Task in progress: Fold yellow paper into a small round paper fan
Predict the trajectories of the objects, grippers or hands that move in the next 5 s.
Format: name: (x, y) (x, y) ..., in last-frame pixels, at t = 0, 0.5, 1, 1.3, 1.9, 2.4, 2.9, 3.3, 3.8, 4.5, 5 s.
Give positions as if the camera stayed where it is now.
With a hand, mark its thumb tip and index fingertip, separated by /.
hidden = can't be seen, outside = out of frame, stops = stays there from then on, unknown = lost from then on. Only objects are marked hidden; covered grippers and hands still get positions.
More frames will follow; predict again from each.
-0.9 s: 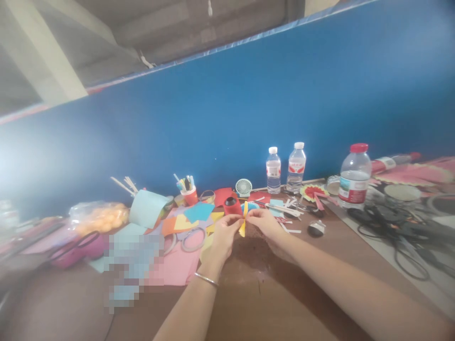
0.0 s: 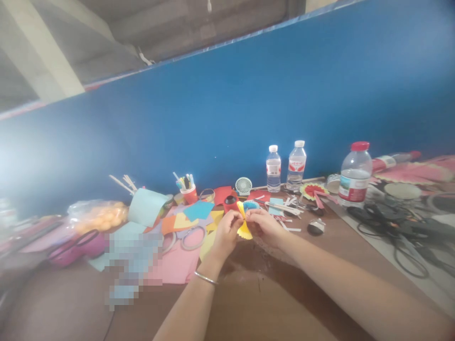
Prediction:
yellow pleated paper: (244, 224) (239, 223) (234, 219) (235, 219) (238, 222) (236, 221) (237, 222) (237, 222) (235, 223) (239, 226) (242, 229)
left hand: (243, 218)/(243, 222) (243, 221)/(240, 217) (237, 219)/(236, 214) (238, 219)/(237, 211) (241, 220)/(238, 217) stops

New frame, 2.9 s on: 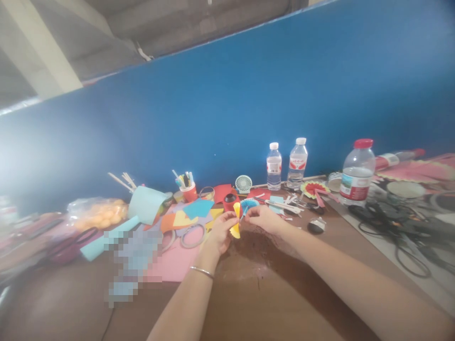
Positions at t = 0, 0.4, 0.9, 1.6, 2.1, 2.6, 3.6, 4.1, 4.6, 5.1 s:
yellow pleated paper: (236, 221) (236, 221) (234, 221) (238, 225) (241, 227) (241, 228) (239, 231) (241, 232) (241, 229) (240, 228)

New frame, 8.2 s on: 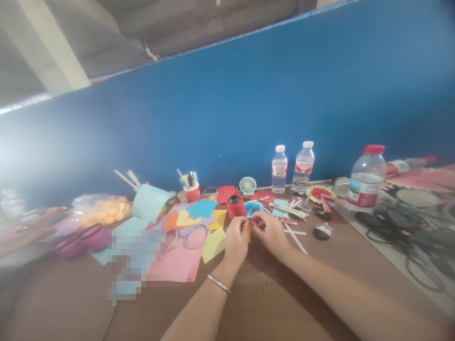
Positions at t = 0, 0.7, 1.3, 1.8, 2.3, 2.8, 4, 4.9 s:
yellow pleated paper: (250, 233) (247, 233) (241, 226) (243, 227) (239, 225) (241, 226) stops
left hand: (246, 222)/(250, 223) (246, 221)/(249, 226) (239, 218)/(243, 222) (240, 219)/(243, 222) (236, 219)/(240, 222) (238, 218)/(242, 222) (244, 220)/(247, 222) (237, 218)/(241, 222)
right hand: (254, 223)/(251, 221) (254, 224)/(249, 225) (258, 223)/(262, 226) (251, 224)/(253, 220) (260, 217)/(257, 220) (262, 213)/(258, 206) (254, 221)/(252, 223) (259, 219)/(258, 222)

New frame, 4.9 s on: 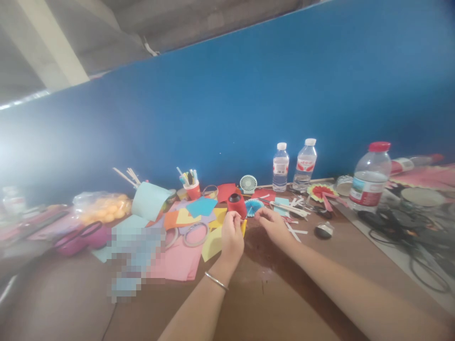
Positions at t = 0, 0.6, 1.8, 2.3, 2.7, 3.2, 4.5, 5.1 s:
yellow pleated paper: (244, 227) (245, 228) (245, 226) (247, 231) (256, 232) (257, 233) (253, 236) (253, 238)
left hand: (237, 217)/(242, 221) (239, 218)/(243, 222) (240, 222)/(244, 226) (242, 219)/(245, 222) (239, 220)/(243, 223) (234, 221)/(236, 223) (249, 225)/(250, 226) (253, 228)/(252, 229)
right hand: (259, 218)/(258, 220) (262, 215)/(261, 219) (251, 223)/(249, 218) (254, 222)/(252, 224) (260, 225)/(259, 226) (262, 224)/(262, 227) (256, 226)/(254, 228) (258, 222)/(257, 225)

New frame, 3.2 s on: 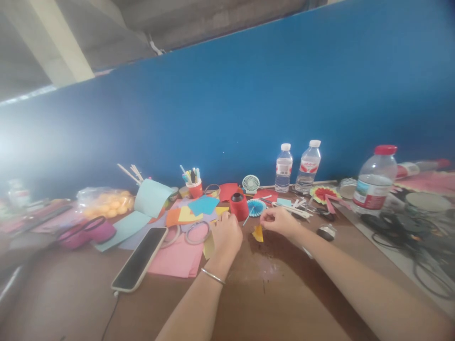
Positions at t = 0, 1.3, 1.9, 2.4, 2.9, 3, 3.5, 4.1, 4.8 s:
yellow pleated paper: (259, 232) (255, 235) (255, 237) (253, 232) (258, 237) (259, 237) stops
left hand: (236, 220)/(238, 222) (251, 224)/(252, 226) (255, 227)/(254, 228) (249, 222)/(250, 225) (256, 227)/(255, 231) (256, 228)/(255, 228) (247, 223)/(250, 222) (246, 221)/(246, 219) (241, 218)/(242, 216)
right hand: (265, 224)/(264, 226) (258, 226)/(256, 228) (260, 222)/(260, 224) (255, 220)/(252, 226) (257, 216)/(256, 220) (258, 216)/(257, 221) (252, 222)/(248, 226) (251, 227)/(251, 236) (254, 225)/(251, 230)

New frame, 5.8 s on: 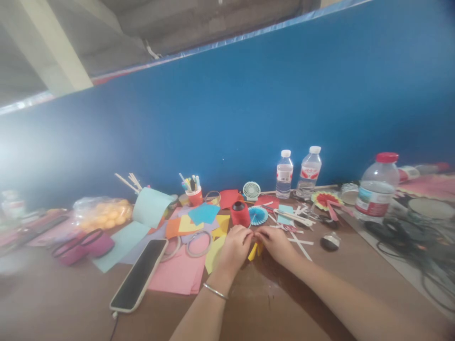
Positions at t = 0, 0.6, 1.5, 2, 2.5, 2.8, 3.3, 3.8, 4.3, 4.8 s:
right hand: (257, 234)/(253, 238) (259, 236)/(257, 240) (260, 235)/(258, 235) (257, 241)/(256, 246) (257, 235)/(255, 233) (255, 232)/(256, 230) (260, 233)/(257, 234) (257, 235)/(256, 234) (260, 232)/(256, 227) (260, 235)/(257, 235)

